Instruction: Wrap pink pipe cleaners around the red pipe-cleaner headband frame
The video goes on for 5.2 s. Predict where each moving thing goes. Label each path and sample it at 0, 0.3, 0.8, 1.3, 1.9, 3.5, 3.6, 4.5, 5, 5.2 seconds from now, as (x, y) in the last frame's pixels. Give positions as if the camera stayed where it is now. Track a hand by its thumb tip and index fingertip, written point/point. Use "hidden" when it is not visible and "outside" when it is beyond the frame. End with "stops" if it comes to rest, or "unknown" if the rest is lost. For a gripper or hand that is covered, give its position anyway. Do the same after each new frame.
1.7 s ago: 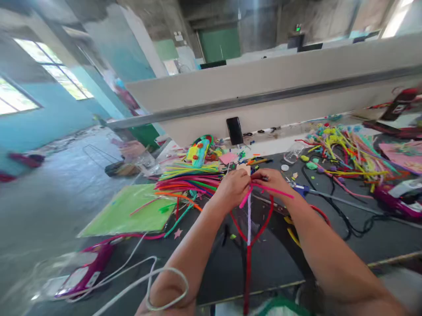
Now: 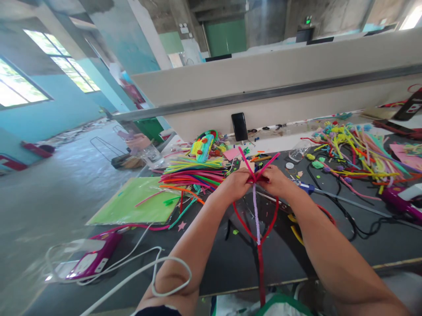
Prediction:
red pipe-cleaner frame with lilac stem: (257, 223) (258, 221) (259, 222) (261, 219) (256, 218) (245, 211) (246, 211) (248, 213) (245, 213) (244, 211)
left hand: (251, 183)/(256, 180) (252, 183)/(254, 182) (252, 182)/(254, 183) (252, 180)/(256, 178) (253, 182)/(253, 183) (251, 182)/(252, 183) (251, 183)/(252, 184) (253, 186)/(252, 185) (260, 189)/(257, 187) (256, 183)/(254, 185)

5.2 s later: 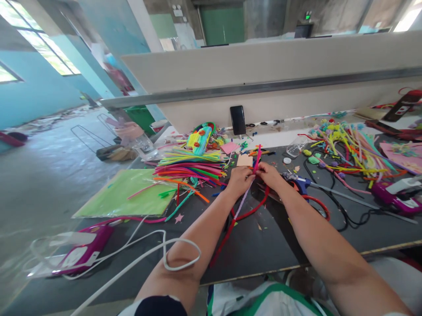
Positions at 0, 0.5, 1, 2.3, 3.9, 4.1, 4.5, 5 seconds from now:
red pipe-cleaner frame with lilac stem: (242, 204) (239, 204) (244, 202) (266, 197) (257, 198) (260, 194) (250, 192) (248, 191)
pink pipe cleaner: (256, 166) (248, 170) (256, 162) (278, 156) (266, 163) (266, 159) (262, 162) (259, 162)
left hand: (255, 176)/(253, 178) (244, 169)/(241, 173) (250, 160)/(248, 163) (246, 148)/(243, 149) (269, 166)/(269, 163) (271, 162)/(271, 163) (262, 162)/(262, 165) (259, 161)/(259, 168)
right hand: (257, 172)/(256, 172) (254, 174)/(252, 174) (256, 167)/(255, 163) (282, 161)/(278, 164) (267, 166)/(265, 168) (271, 162)/(269, 166) (272, 163)/(270, 168) (276, 158)/(271, 164)

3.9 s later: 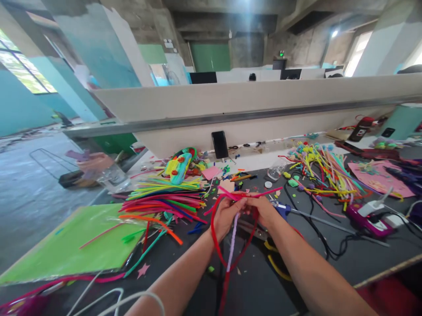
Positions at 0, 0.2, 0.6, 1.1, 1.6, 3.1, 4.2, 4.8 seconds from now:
red pipe-cleaner frame with lilac stem: (233, 239) (237, 233) (226, 232) (224, 231) (216, 224) (214, 229) (222, 233) (226, 237)
pink pipe cleaner: (243, 196) (243, 192) (239, 195) (236, 195) (223, 189) (225, 191) (232, 196) (234, 197)
left hand: (245, 200)/(246, 196) (247, 195)/(248, 196) (238, 196)/(239, 198) (235, 194)/(236, 201) (223, 188)/(226, 195) (230, 194)/(232, 201) (239, 200)/(240, 200) (241, 201)/(242, 205)
right hand: (243, 199)/(243, 201) (248, 194)/(246, 199) (248, 196)/(247, 200) (252, 190)/(248, 195) (255, 188)/(254, 189) (249, 202)/(247, 200) (246, 201)/(246, 206) (249, 195)/(247, 206)

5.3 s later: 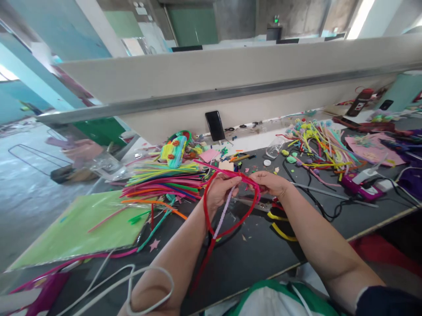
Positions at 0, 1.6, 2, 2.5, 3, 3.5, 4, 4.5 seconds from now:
red pipe-cleaner frame with lilac stem: (226, 209) (227, 192) (221, 201) (213, 201) stops
pink pipe cleaner: (234, 175) (238, 167) (234, 171) (227, 173) stops
left hand: (241, 178)/(241, 182) (257, 185)/(255, 178) (252, 184)/(248, 179) (242, 184)/(240, 180) (242, 184)/(240, 180) (242, 185)/(241, 183) stops
right hand: (251, 177)/(251, 187) (253, 175)/(253, 176) (247, 179)/(252, 181) (246, 186)/(246, 186) (244, 184)/(244, 184) (243, 186)/(245, 188) (242, 187)/(245, 186) (240, 185)/(241, 182)

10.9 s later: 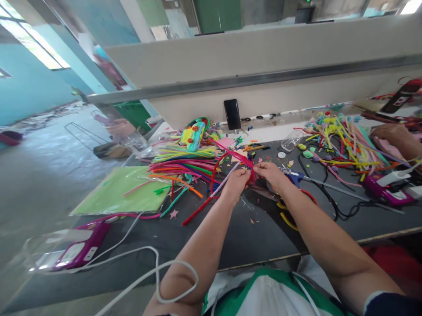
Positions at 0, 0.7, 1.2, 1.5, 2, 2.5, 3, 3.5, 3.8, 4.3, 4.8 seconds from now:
red pipe-cleaner frame with lilac stem: (224, 182) (225, 173) (230, 183) (240, 189) (246, 194) (244, 197) (244, 203) (245, 206) stops
pink pipe cleaner: (241, 159) (239, 150) (240, 157) (249, 160) (252, 163) (247, 163) (245, 168) (243, 171) stops
left hand: (253, 171)/(252, 178) (230, 160)/(232, 160) (221, 163)/(222, 155) (232, 168)/(229, 163) (236, 171)/(234, 165) (247, 167)/(246, 160) (243, 166)/(241, 169) (242, 168)/(238, 170) (244, 167)/(238, 170) (243, 169)/(238, 170) (242, 170)/(236, 168)
right hand: (252, 169)/(254, 173) (255, 166)/(259, 171) (258, 167)/(256, 171) (261, 161)/(257, 169) (256, 169)/(253, 164) (254, 171)/(252, 170) (253, 175)/(251, 175) (252, 177)/(252, 175) (252, 173)/(253, 175) (251, 174)/(251, 175) (250, 175)/(249, 173)

